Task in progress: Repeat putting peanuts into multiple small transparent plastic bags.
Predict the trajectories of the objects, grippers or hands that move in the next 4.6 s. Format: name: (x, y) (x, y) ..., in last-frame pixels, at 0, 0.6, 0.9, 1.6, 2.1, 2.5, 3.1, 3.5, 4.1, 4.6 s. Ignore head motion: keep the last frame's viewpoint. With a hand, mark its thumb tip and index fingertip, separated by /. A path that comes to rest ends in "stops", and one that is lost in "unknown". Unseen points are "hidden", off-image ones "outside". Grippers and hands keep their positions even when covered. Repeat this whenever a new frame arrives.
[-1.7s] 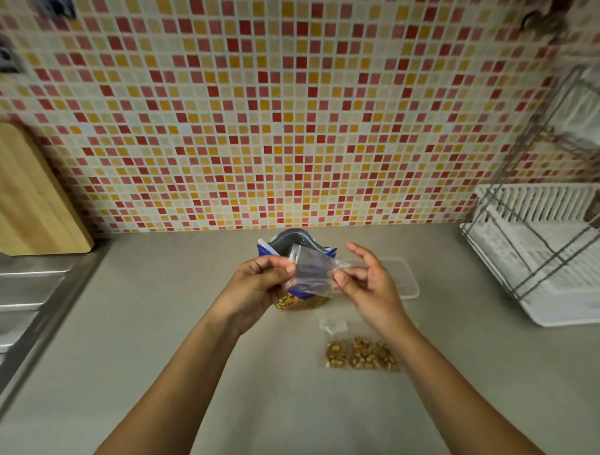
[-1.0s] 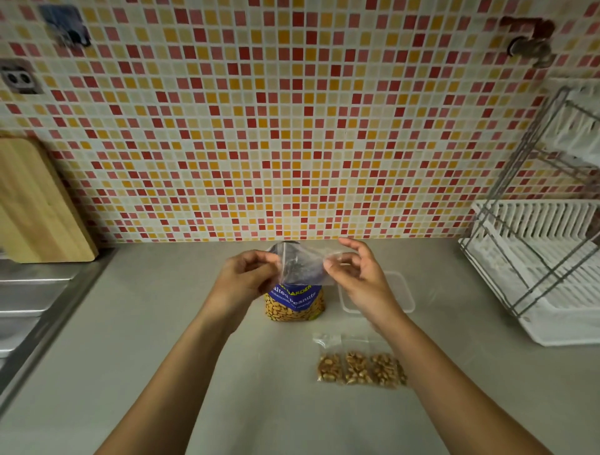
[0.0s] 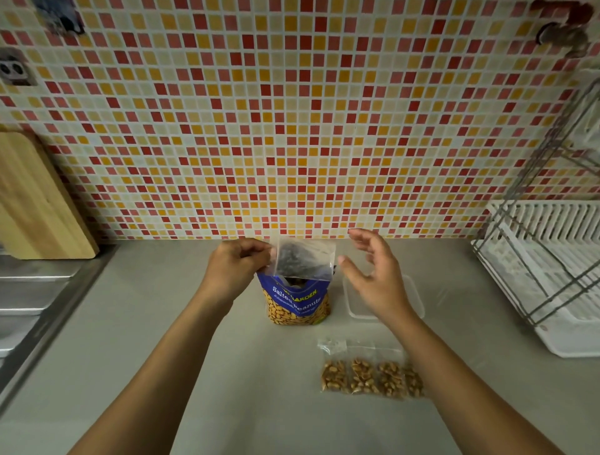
white plastic spoon: hidden hidden hidden (284, 270) (286, 268) (287, 266) (272, 261) (261, 244) (295, 231) hidden
small transparent plastic bag: (304, 259) (315, 270) (318, 272) (328, 268) (325, 273) (329, 275) (338, 266) (320, 266) (314, 262) (323, 268)
left hand: (267, 248)/(273, 248) (294, 262)/(299, 261) (296, 258)/(301, 261) (275, 250)/(272, 247) (272, 257)/(275, 259) (268, 248)/(275, 249) (242, 239)/(248, 241) (229, 221)/(229, 221) (284, 196)/(289, 204) (282, 251)/(281, 250)
right hand: (334, 256)/(345, 229) (293, 286)/(302, 243) (299, 284)/(302, 246) (308, 275)/(319, 246) (306, 283)/(315, 258) (311, 285)/(319, 258) (319, 274)/(331, 245) (302, 276)/(316, 245) (294, 266)/(306, 242) (302, 278)/(314, 253)

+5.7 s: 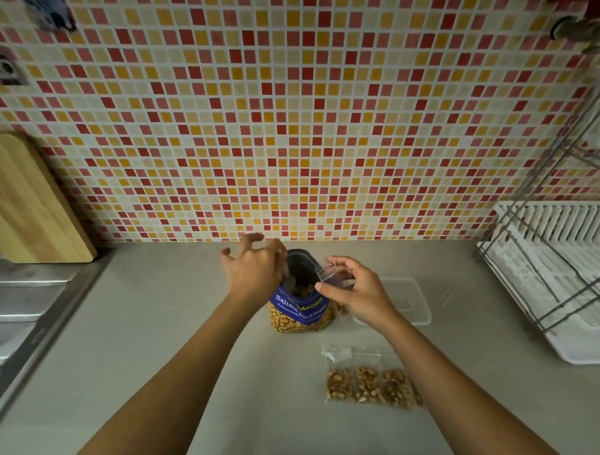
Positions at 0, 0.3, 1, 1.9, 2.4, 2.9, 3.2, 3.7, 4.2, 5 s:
white plastic spoon: (288, 276) (291, 279) (288, 271) (257, 255) (287, 240) (277, 255) (274, 264) (271, 278) stops
small transparent plastic bag: (336, 278) (335, 278) (338, 283) (324, 276) (315, 272) (331, 293) (337, 300) (323, 298) (323, 347) (309, 375)
left hand: (279, 251)/(277, 247) (277, 261)/(287, 269) (263, 252)/(270, 253) (223, 234)/(222, 230) (272, 205)/(277, 212) (260, 224)/(266, 226) (266, 267)/(255, 252) (314, 318)/(318, 308) (320, 352)/(320, 347) (308, 380)/(288, 376)
right hand: (317, 284)/(325, 258) (316, 287)/(324, 260) (320, 291)/(327, 263) (306, 289)/(319, 256) (296, 280)/(311, 252) (315, 272)/(336, 264) (320, 274)/(343, 271) (328, 280)/(330, 275) (329, 319)/(326, 313) (315, 351)/(315, 346)

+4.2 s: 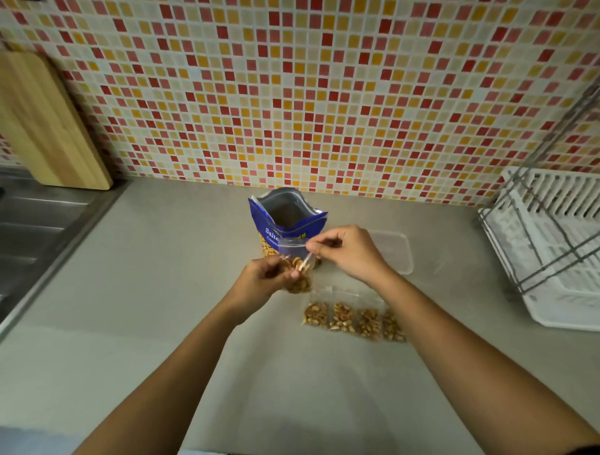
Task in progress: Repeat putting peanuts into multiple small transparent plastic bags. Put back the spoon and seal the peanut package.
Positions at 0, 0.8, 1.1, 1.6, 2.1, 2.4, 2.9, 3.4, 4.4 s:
white plastic spoon: (259, 205) (259, 205) (259, 205) (266, 210) (214, 220) (227, 256) (229, 259) stops
small transparent plastic bag: (297, 267) (290, 302) stops
left hand: (296, 274)/(298, 272) (288, 306)/(272, 302) (259, 229)/(256, 234) (256, 190)/(255, 187) (202, 231)/(203, 227) (215, 284)/(220, 280) (220, 285)/(219, 280) (266, 223)/(268, 198) (315, 202)/(315, 201)
right hand: (307, 246)/(306, 242) (299, 285)/(300, 281) (324, 248)/(326, 247) (325, 219)/(324, 210) (322, 217)/(319, 210) (323, 217)/(320, 211) (323, 218)/(321, 211) (311, 224)/(312, 214) (323, 212)/(324, 211)

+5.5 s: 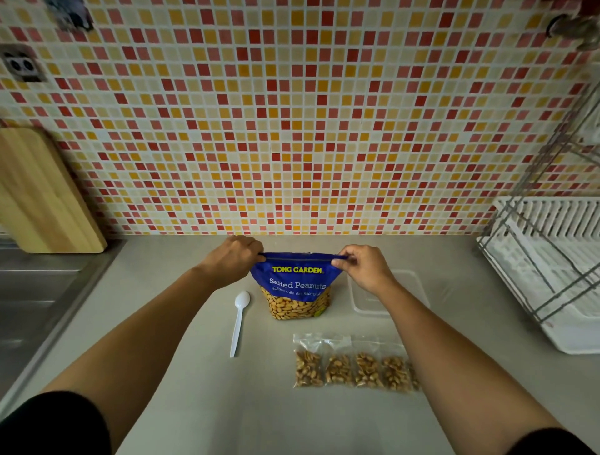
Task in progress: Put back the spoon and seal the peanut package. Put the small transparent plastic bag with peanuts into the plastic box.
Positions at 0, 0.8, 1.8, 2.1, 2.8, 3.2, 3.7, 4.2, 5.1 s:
blue peanut package: (296, 284) (298, 274) (297, 235) stops
small transparent plastic bag: (308, 363) (308, 363) (308, 363) (308, 363) (308, 363) (308, 363) (308, 363) (308, 361) (303, 347)
left hand: (253, 272)/(257, 258) (290, 294)/(266, 275) (286, 217)/(286, 208) (301, 212)/(299, 207) (279, 214)/(275, 210) (283, 239)/(258, 228) (290, 244)/(268, 234) (294, 342)/(292, 322) (303, 326)/(305, 324)
right hand: (333, 261)/(337, 262) (307, 291)/(325, 268) (313, 217)/(317, 214) (312, 216)/(317, 213) (315, 217)/(320, 214) (307, 240)/(334, 230) (305, 239)/(320, 234) (318, 330)/(318, 319) (308, 324)/(309, 325)

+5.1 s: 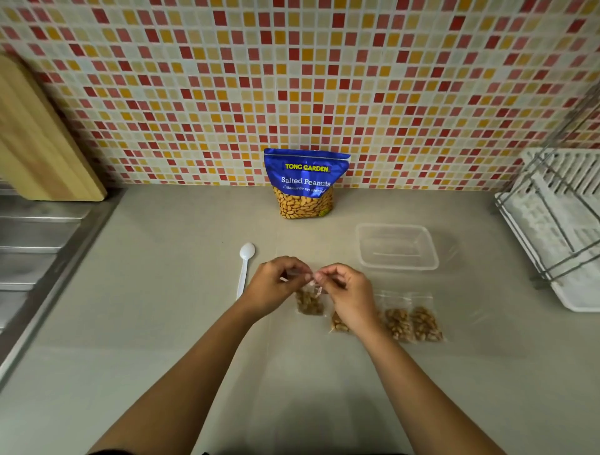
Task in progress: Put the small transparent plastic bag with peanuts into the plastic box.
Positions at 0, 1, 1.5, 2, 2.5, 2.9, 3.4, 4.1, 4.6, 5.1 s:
small transparent plastic bag: (310, 296) (285, 293) (271, 313) (277, 312) stops
small transparent plastic bag: (339, 322) (339, 322) (339, 322) (342, 312) (338, 311) (326, 288) (336, 285) (326, 288) (303, 307) (306, 309)
left hand: (309, 277)/(311, 275) (285, 304)/(283, 292) (269, 318)/(257, 308) (328, 292)/(328, 273) (334, 289)/(333, 287) (321, 268)/(325, 266) (331, 255)/(332, 255) (301, 262)/(298, 266) (301, 314)/(291, 300) (300, 308)/(298, 298)
right hand: (314, 274)/(315, 275) (295, 267)/(295, 268) (285, 291)/(286, 293) (354, 296)/(348, 280) (348, 289)/(352, 285) (336, 271)/(336, 272) (339, 256)/(338, 259) (330, 257)/(329, 261) (310, 284)/(310, 288) (341, 287)/(340, 281)

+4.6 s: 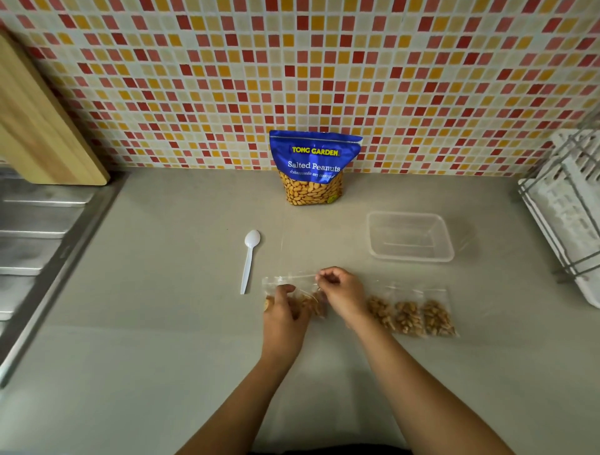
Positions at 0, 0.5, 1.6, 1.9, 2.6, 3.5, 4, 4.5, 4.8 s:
small transparent plastic bag: (380, 307) (380, 307) (395, 304) (387, 293) (375, 281) (341, 301) (328, 305) stops
small transparent plastic bag: (408, 312) (408, 312) (408, 312) (408, 312) (408, 312) (413, 311) (416, 311) (395, 294) (379, 286)
left hand: (307, 306)/(297, 291) (306, 299)/(304, 289) (370, 281)/(378, 279) (378, 272)/(378, 272) (348, 258)/(346, 260) (343, 287)/(334, 282) (393, 284)/(391, 274) (368, 274)/(372, 272) (366, 263)/(369, 264)
right hand: (316, 275)/(317, 279) (349, 279)/(348, 271) (389, 286)/(391, 283) (382, 275)/(382, 274) (372, 261)/(372, 263) (375, 282)/(370, 267) (422, 296)/(416, 286) (384, 279)/(385, 276) (372, 268)/(372, 267)

